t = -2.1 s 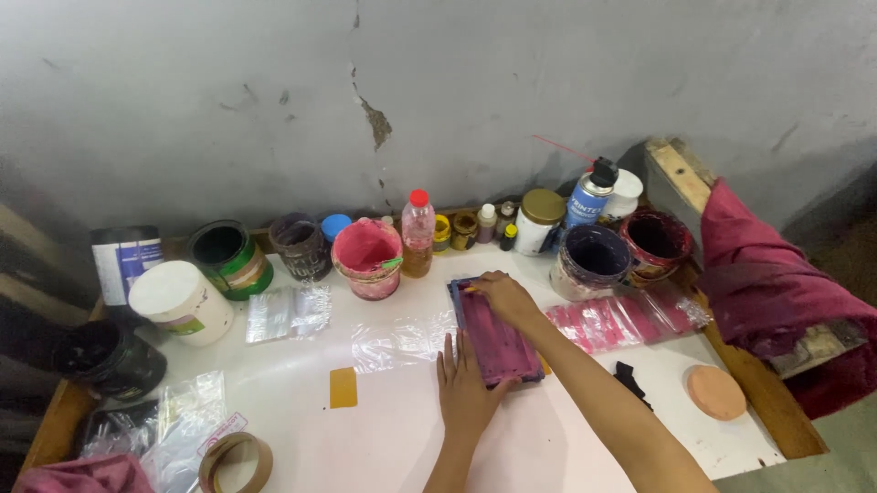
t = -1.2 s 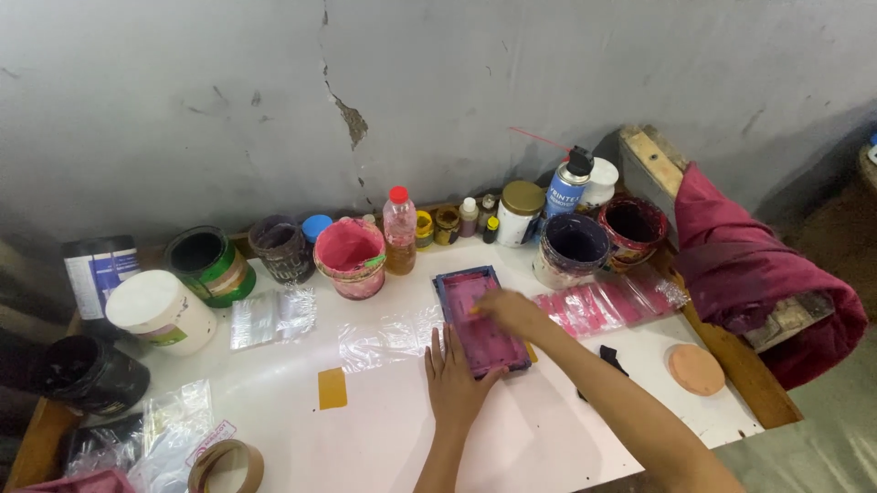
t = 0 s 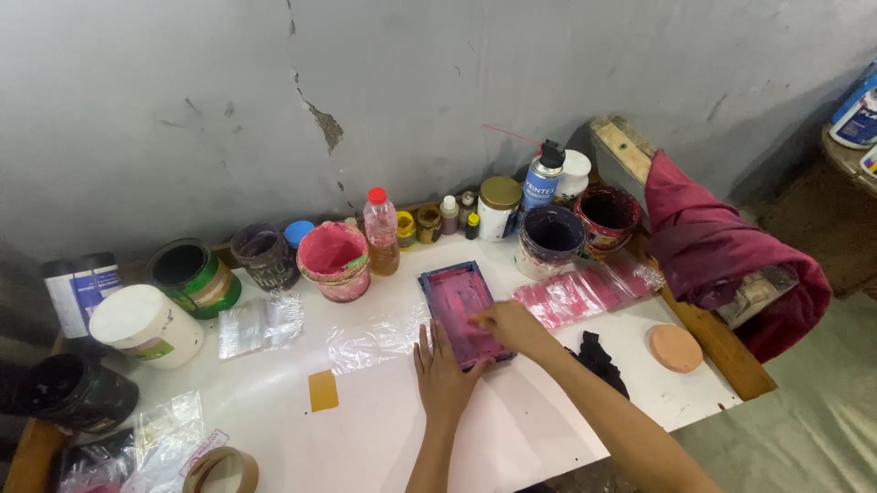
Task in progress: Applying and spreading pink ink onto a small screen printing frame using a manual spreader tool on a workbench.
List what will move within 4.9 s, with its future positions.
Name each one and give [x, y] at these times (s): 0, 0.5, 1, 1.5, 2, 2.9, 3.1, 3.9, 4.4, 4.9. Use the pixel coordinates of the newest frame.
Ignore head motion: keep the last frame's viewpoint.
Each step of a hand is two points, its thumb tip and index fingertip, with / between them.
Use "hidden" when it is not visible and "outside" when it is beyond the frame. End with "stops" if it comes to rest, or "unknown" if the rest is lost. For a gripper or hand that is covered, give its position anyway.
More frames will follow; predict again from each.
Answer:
small yellow ink spreader: [478, 322] [453, 322] [451, 311] [453, 296] [450, 283] [465, 316] [470, 332] [461, 296] [478, 340] [443, 281]
right hand: [482, 323]/[471, 319] [463, 325]/[460, 329] [461, 320]/[461, 318] [449, 297]/[461, 302] [458, 284]/[459, 295] [475, 320]/[463, 313] [480, 337]/[469, 333] [466, 299]/[459, 293] [490, 353]/[483, 344] [442, 282]/[445, 283]

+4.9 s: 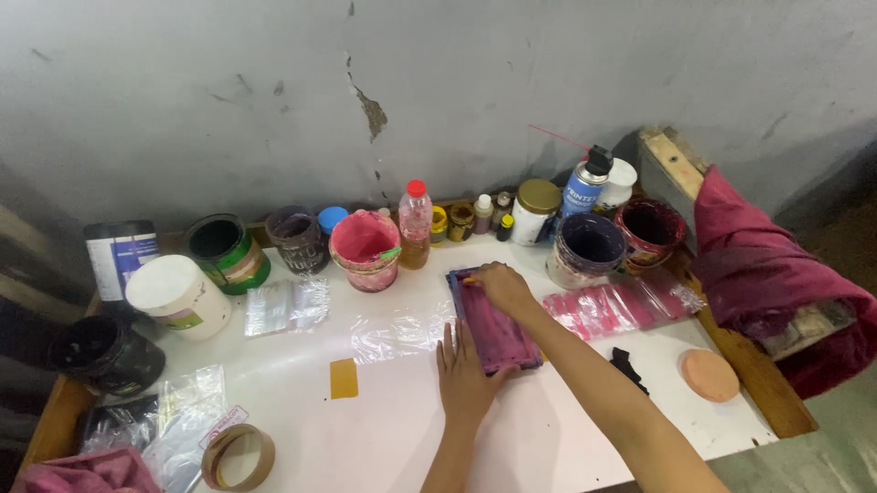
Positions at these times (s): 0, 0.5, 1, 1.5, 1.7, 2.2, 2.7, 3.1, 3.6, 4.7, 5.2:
small screen printing frame with pink ink: [493, 322] [493, 322] [493, 322] [493, 322] [493, 322] [493, 322] [493, 322] [493, 322] [493, 322] [519, 298] [472, 311]
small yellow ink spreader: [470, 281] [482, 313] [512, 362] [526, 370] stops
black rag: [626, 368] [626, 368] [626, 368] [626, 368] [626, 368] [541, 442] [465, 405] [468, 421] [513, 429] stops
left hand: [517, 364]/[461, 322] [516, 365]/[460, 322] [513, 370]/[462, 322] [515, 386]/[462, 318] [527, 388]/[455, 315] [433, 387]/[435, 397] [457, 388]/[457, 385] [446, 386]/[440, 420] [465, 362]/[462, 357] [471, 367]/[466, 341] [429, 358]/[432, 341]
right hand: [469, 282]/[471, 283] [485, 316]/[477, 314] [496, 358]/[492, 353] [509, 365]/[497, 346] [580, 355]/[587, 331] [478, 438]/[495, 399] [483, 391]/[460, 372] [460, 401]/[462, 413] [547, 353]/[547, 352] [554, 321]/[559, 311] [501, 332]/[505, 326]

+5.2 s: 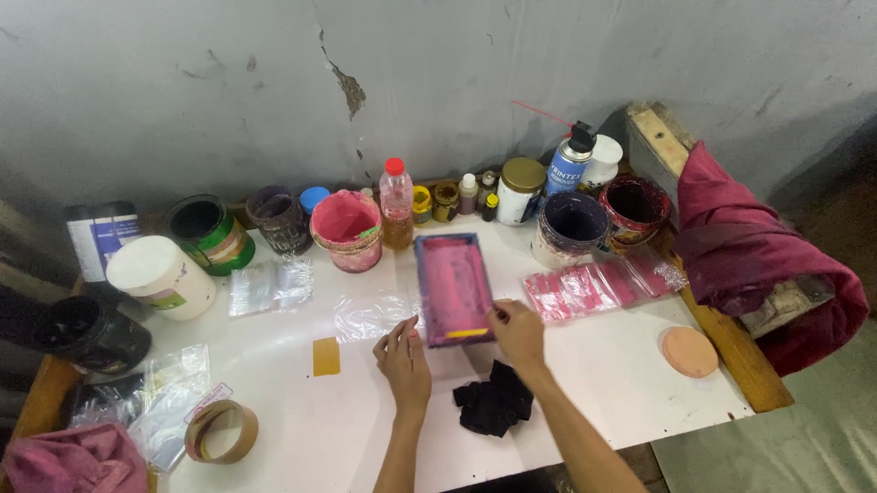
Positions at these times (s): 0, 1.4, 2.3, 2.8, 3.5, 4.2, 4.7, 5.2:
small screen printing frame with pink ink: [456, 289] [436, 302] stops
small yellow ink spreader: [467, 333] [467, 333] [467, 333] [431, 344] [429, 342] [430, 325] [418, 277] [413, 283]
left hand: [412, 335]/[416, 319] [410, 342]/[402, 329] [411, 349]/[399, 323] [450, 352]/[407, 315] [450, 348]/[408, 313] [459, 348]/[406, 314] stops
right hand: [485, 309]/[490, 303] [466, 322]/[471, 314] [476, 316]/[478, 312] [441, 354]/[446, 337] [446, 346]/[446, 337] [449, 322]/[446, 323] [444, 278]/[438, 272] [436, 286]/[426, 272]

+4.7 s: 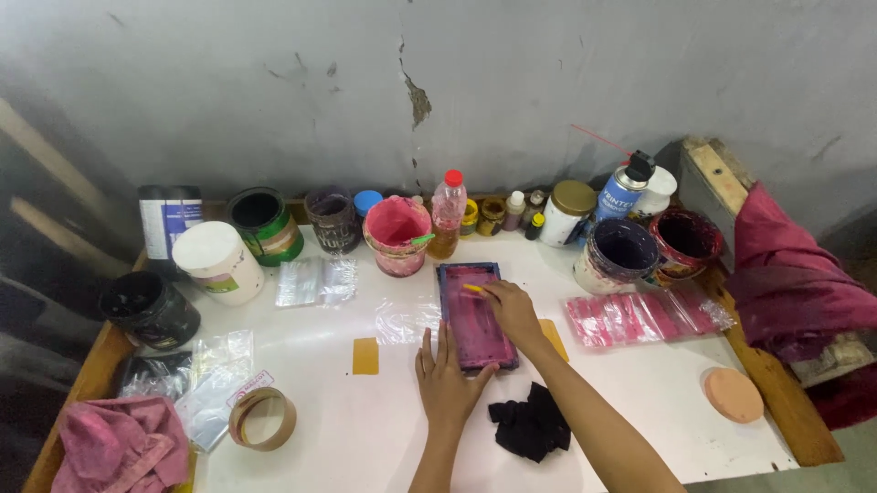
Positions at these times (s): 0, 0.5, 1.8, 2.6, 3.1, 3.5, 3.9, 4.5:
small yellow ink spreader: [474, 289] [467, 295] [472, 291] [483, 337] [486, 334] [473, 277] [474, 311] [480, 343]
right hand: [485, 293]/[478, 286] [475, 300]/[466, 285] [486, 295]/[477, 292] [481, 344]/[485, 339] [493, 335]/[486, 336] [485, 286]/[477, 286] [488, 314]/[479, 309] [489, 353]/[493, 352]

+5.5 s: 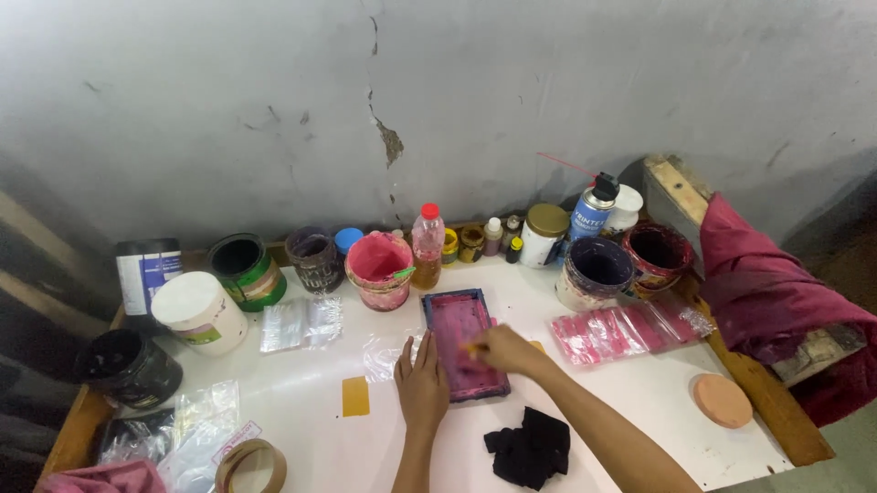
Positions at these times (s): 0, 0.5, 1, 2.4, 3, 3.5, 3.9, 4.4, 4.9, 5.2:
small yellow ink spreader: [473, 349] [444, 338] [445, 322] [449, 302] [458, 341] [466, 374] [461, 313] [464, 340] [467, 372] [453, 357]
right hand: [474, 355]/[465, 355] [450, 341]/[453, 349] [453, 328]/[452, 332] [459, 306]/[464, 309] [475, 345]/[455, 335] [483, 374]/[466, 373] [466, 313]/[450, 315] [477, 346]/[461, 336] [484, 382]/[468, 371] [453, 362]/[466, 374]

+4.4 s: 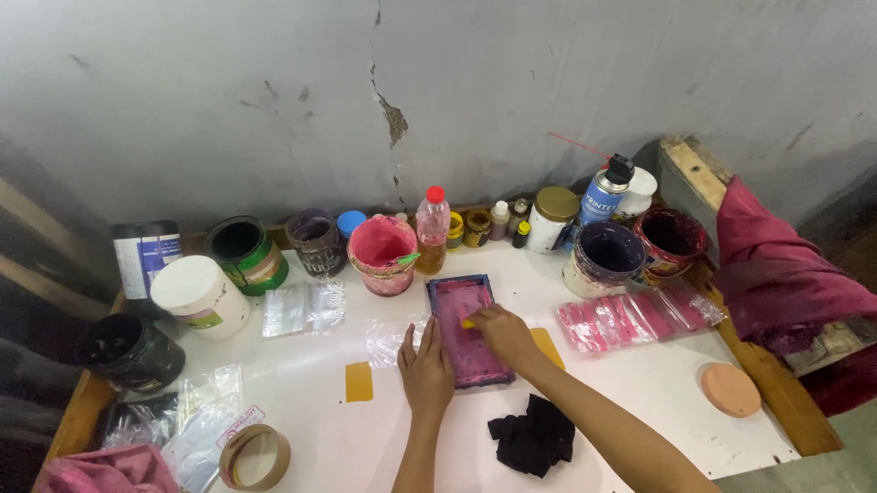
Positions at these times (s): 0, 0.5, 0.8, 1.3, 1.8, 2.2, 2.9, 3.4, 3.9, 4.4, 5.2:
small yellow ink spreader: [469, 323] [472, 356] [458, 341] [454, 317] [452, 304] [454, 292] [460, 302] [467, 344] [468, 338] [454, 326] [461, 285]
right hand: [482, 330]/[466, 320] [488, 366]/[472, 355] [457, 346]/[470, 357] [455, 315]/[456, 323] [459, 314]/[453, 314] [461, 305]/[460, 306] [471, 306]/[459, 304] [481, 348]/[464, 346] [469, 344]/[473, 348] [459, 329]/[447, 324] [458, 289]/[455, 290]

